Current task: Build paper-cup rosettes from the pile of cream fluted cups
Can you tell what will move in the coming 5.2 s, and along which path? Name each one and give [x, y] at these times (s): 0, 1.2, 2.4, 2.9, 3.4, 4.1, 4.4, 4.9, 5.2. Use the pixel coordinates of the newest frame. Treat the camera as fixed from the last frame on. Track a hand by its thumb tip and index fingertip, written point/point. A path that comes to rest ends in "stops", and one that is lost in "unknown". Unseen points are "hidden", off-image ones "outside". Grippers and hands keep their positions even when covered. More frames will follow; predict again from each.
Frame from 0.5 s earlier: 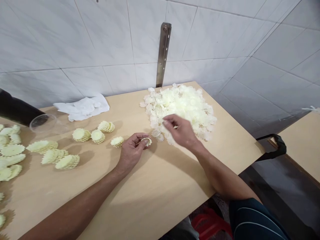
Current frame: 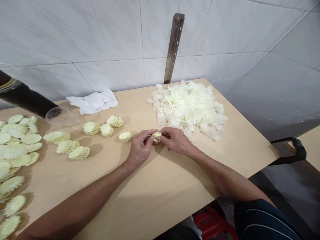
translucent fluted paper cup: hidden hidden hidden hidden hidden hidden [164, 128] [176, 118] [172, 128]
left hand: [157, 135]/[158, 130] [157, 133]/[158, 137] [154, 130]/[154, 134] [155, 131]/[155, 135] [157, 131]/[156, 136] [160, 135]/[157, 135] [159, 133]/[154, 133] [161, 138]/[159, 135] [160, 137]/[160, 134]
right hand: [157, 137]/[158, 138] [159, 134]/[164, 130] [172, 121]/[174, 124] [195, 108]/[196, 102] [159, 134]/[158, 132] [161, 131]/[160, 134] [164, 124]/[167, 129] [179, 115]/[181, 118] [172, 128]/[170, 119]

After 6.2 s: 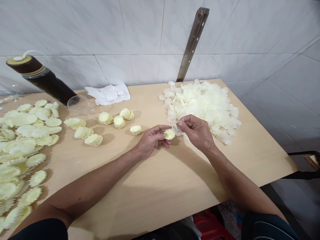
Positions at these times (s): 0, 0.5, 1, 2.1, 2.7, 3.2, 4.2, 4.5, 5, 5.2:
stack of cream fluted cups: [170, 134] [165, 139] [163, 140] [163, 136] [164, 132] [162, 129] [152, 119] [154, 120] stops
translucent fluted paper cup: [177, 128] [172, 132] [193, 114] hidden hidden hidden hidden hidden hidden hidden
translucent fluted paper cup: hidden hidden [171, 132] [173, 128] [183, 122] hidden hidden hidden hidden hidden
left hand: [168, 135]/[171, 128] [173, 135]/[168, 135] [172, 134]/[167, 137] [172, 133]/[167, 132] [168, 131]/[165, 127] [165, 126]/[163, 125] [154, 118]/[152, 115] [156, 119]/[154, 116] stops
right hand: [178, 123]/[179, 126] [171, 127]/[173, 130] [191, 111]/[194, 112] [173, 126]/[173, 130] [183, 118]/[188, 120] [198, 112]/[193, 112] [163, 117]/[160, 114] [177, 118]/[172, 113] [198, 121]/[194, 118] [202, 121]/[199, 118]

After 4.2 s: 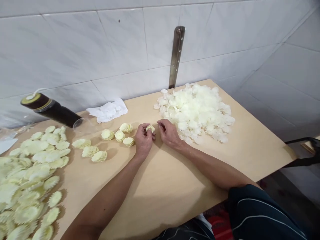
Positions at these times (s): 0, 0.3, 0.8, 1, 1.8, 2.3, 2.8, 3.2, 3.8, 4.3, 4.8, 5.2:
stack of cream fluted cups: [150, 129] [152, 130] [153, 131] [153, 130] [153, 131] [153, 131] [154, 131] [158, 131] [158, 132] [161, 131] stops
pile of translucent fluted cups: [195, 110] [197, 109] [197, 108] [198, 108] [201, 111] [202, 109] [205, 109] [204, 113] stops
left hand: [152, 128]/[150, 125] [153, 129]/[151, 126] [154, 129]/[152, 127] [154, 129]/[152, 127] [154, 129]/[152, 127] [155, 129]/[153, 127] [156, 130]/[153, 127] [158, 128]/[156, 128] [159, 130]/[158, 128] [161, 129]/[159, 128] [160, 129]/[161, 131] [160, 128]/[161, 131]
right hand: [160, 126]/[157, 123] [173, 124]/[168, 120] [193, 124]/[189, 122] [197, 123]/[194, 121] [166, 128]/[161, 116] [190, 124]/[186, 116] [194, 123]/[190, 115] [164, 128]/[164, 124] [158, 131]/[161, 132] stops

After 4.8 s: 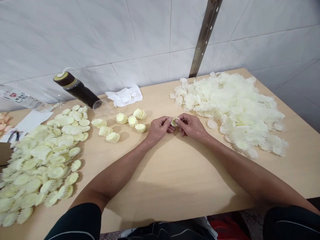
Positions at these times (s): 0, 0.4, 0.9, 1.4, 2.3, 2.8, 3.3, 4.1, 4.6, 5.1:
translucent fluted paper cup: hidden hidden hidden hidden hidden hidden [180, 118] [186, 116] hidden hidden
right hand: [173, 120]/[177, 123] [174, 120]/[177, 123] [174, 120]/[177, 124] [175, 120]/[175, 126] [176, 118]/[179, 119] [176, 120]/[175, 119] [179, 117]/[181, 121] [186, 118]/[185, 115] [177, 122]/[178, 125] [177, 120]/[181, 120]

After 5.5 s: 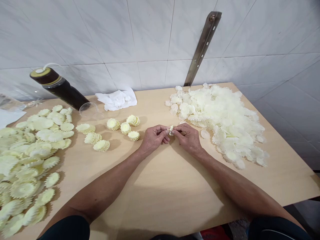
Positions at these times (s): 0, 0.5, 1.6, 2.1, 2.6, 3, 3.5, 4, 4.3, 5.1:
translucent fluted paper cup: hidden hidden hidden hidden hidden hidden hidden [175, 128] [176, 128] [175, 136]
right hand: [172, 130]/[172, 131] [180, 124]/[181, 130] [172, 132]/[173, 132] [173, 131]/[173, 134] [173, 130]/[178, 130] [173, 130]/[173, 132] [174, 129]/[175, 134] [176, 126]/[179, 131] [176, 131]/[175, 122] [178, 135]/[175, 136]

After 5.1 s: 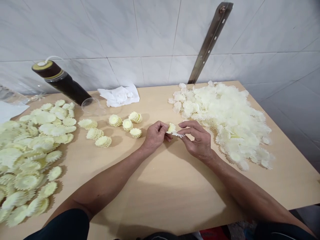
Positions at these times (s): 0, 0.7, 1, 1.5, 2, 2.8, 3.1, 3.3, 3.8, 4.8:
stack of cream fluted cups: [171, 128] [169, 130] [171, 130] [169, 130] [168, 132] [167, 135] stops
translucent fluted paper cup: [178, 135] [173, 146] [183, 131] [181, 129] [181, 129] [176, 132] [176, 131] [182, 127] [182, 128] hidden
left hand: [172, 123]/[168, 130] [168, 123]/[165, 129] [172, 125]/[169, 129] [171, 126]/[171, 124] [173, 125]/[169, 129] [178, 132]/[175, 135] [176, 130]/[172, 134] [171, 126]/[167, 131] [171, 127]/[170, 129] [170, 128]/[171, 129]
right hand: [181, 134]/[178, 135] [177, 145]/[171, 149] [179, 131]/[181, 129] [181, 126]/[180, 126] [181, 125]/[182, 125] [179, 128]/[179, 121] [179, 127]/[178, 128] [182, 123]/[181, 127] [181, 124]/[181, 131] [202, 115]/[205, 107]

